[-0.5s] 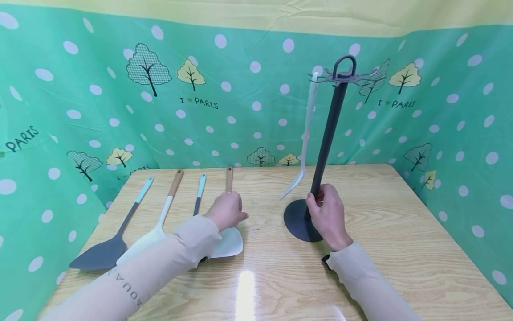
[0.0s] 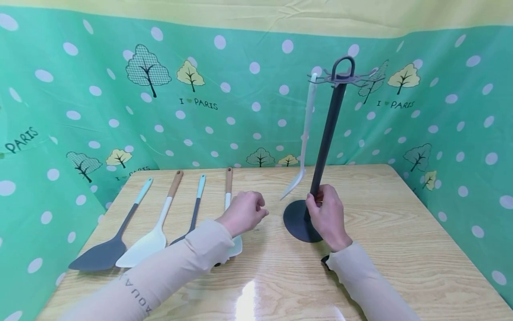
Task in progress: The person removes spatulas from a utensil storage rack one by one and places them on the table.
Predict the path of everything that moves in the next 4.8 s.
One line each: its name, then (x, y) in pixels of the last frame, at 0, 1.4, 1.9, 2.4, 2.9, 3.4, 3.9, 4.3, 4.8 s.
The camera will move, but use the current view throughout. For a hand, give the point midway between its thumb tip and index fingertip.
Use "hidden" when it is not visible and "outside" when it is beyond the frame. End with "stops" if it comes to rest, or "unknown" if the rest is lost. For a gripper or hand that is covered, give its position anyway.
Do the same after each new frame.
light gray spatula with mint handle: (304, 152) (305, 147) (305, 149) (302, 156) (305, 163) (308, 165) (309, 166) (304, 167) (290, 176)
left hand: (263, 211) (303, 148) (306, 156) (304, 162) (306, 168) (310, 172) (310, 173) (306, 174) (291, 181)

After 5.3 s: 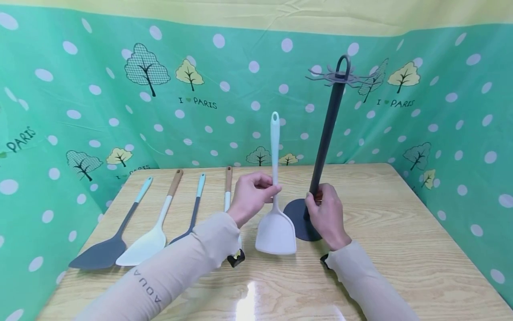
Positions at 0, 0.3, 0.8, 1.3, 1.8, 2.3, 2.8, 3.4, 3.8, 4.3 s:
light gray spatula with mint handle: (275, 185) (269, 192) (262, 197) (259, 199) (260, 205) (260, 207) (257, 209) stops
left hand: (276, 187) (270, 189) (261, 189) (257, 191) (259, 197) (257, 200) (254, 202) stops

